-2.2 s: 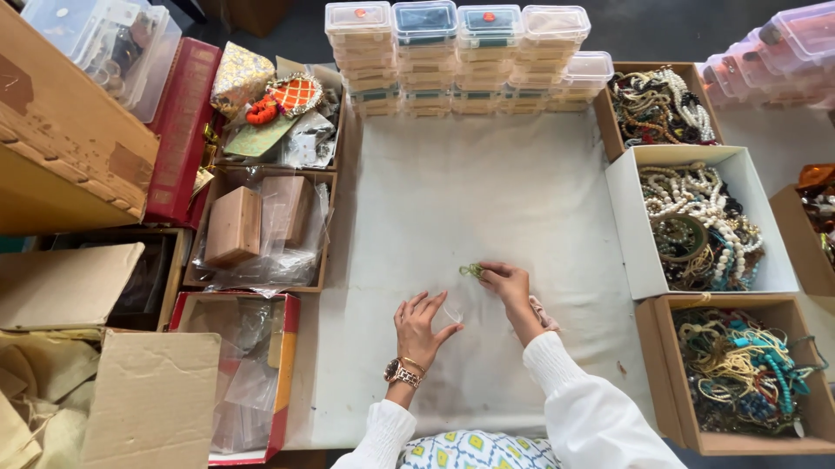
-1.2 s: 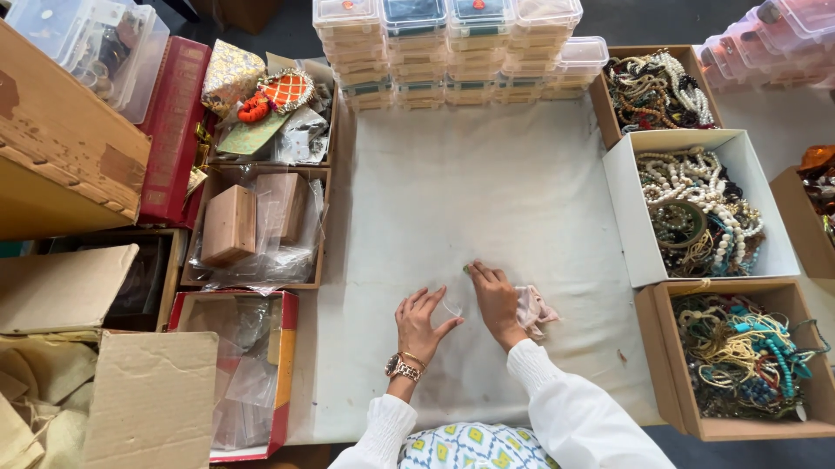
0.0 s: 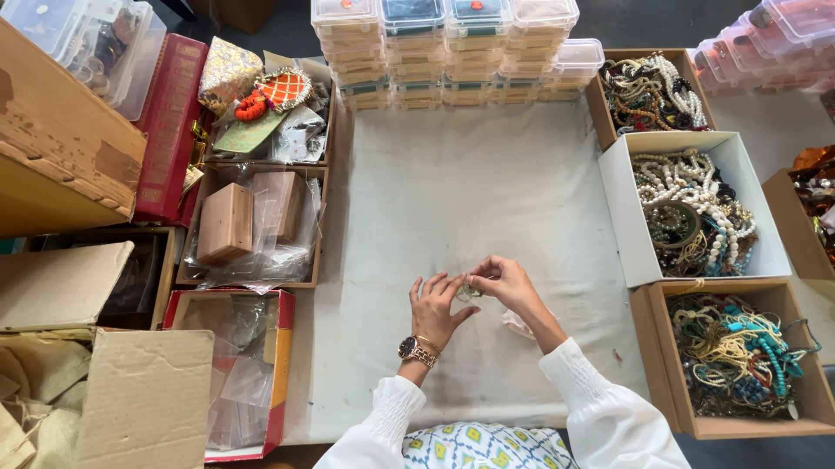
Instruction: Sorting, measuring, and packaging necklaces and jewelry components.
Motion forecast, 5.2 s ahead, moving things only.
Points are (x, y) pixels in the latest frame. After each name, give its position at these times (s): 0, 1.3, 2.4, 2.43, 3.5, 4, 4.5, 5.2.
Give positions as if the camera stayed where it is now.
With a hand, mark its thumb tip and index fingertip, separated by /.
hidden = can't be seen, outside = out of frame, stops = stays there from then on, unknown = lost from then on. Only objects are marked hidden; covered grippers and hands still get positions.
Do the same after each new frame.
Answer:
small green bead strand: (468, 290) (459, 293) (531, 233) (523, 242) (455, 303) (461, 306) (462, 309) (470, 308)
small clear zip bag: (465, 294) (459, 287) (528, 237) (519, 246) (454, 291) (460, 297) (460, 298) (471, 305)
left hand: (477, 310)/(464, 273) (474, 292)/(455, 262) (440, 296)/(435, 286) (441, 297)/(437, 286) (443, 291)/(445, 292) (452, 295)/(451, 295) (454, 300)/(446, 284) (471, 319)/(469, 295)
right hand: (472, 280)/(472, 275) (472, 291)/(467, 277) (520, 259)/(520, 244) (511, 272)/(510, 261) (470, 293)/(469, 292) (473, 294)/(473, 292) (477, 301)/(471, 291) (490, 296)/(481, 293)

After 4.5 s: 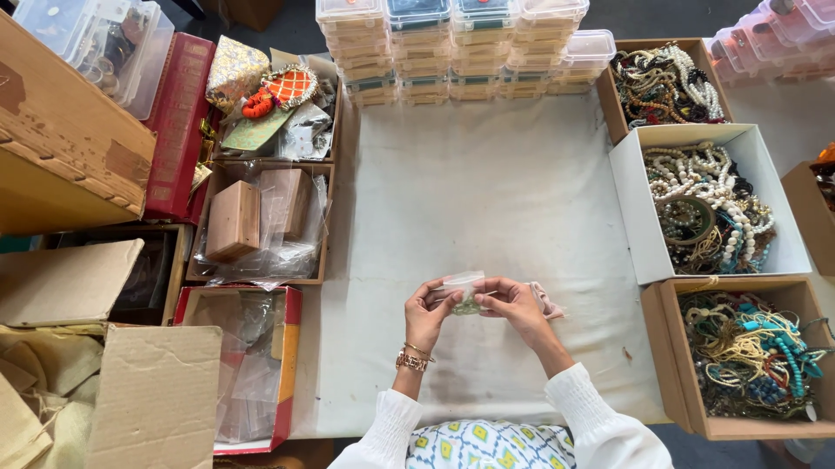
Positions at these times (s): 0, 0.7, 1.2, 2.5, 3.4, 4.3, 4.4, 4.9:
small green bead strand: (466, 304) (474, 303) (475, 299) (419, 266) (417, 268) (399, 260) stops
small clear zip bag: (465, 293) (475, 300) (474, 298) (419, 268) (417, 270) (399, 260) stops
left hand: (457, 294)/(450, 278) (474, 314)/(472, 290) (469, 301)/(462, 292) (415, 272)/(410, 283) (419, 276)/(413, 258) (425, 387)/(423, 366) (423, 371)/(421, 361) (276, 383)/(284, 373)
right hand: (480, 296)/(475, 286) (494, 291)/(485, 288) (482, 295)/(477, 288) (491, 299)/(485, 296) (492, 299)/(485, 295) (485, 289)/(478, 285) (481, 286)/(474, 282) (480, 276)/(473, 272)

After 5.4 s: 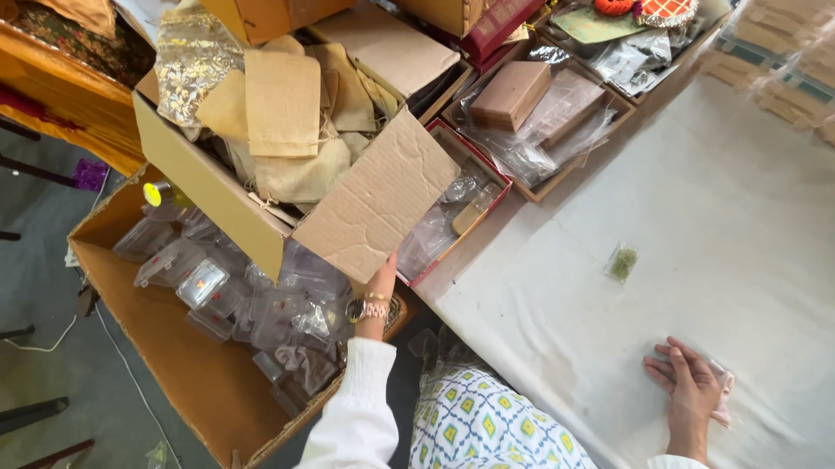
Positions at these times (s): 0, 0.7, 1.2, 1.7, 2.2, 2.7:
left hand: (396, 246)/(387, 237) (394, 226)/(374, 211) (406, 219)/(377, 210) (419, 231)/(400, 243) (406, 228)/(401, 238) (435, 200)/(434, 190)

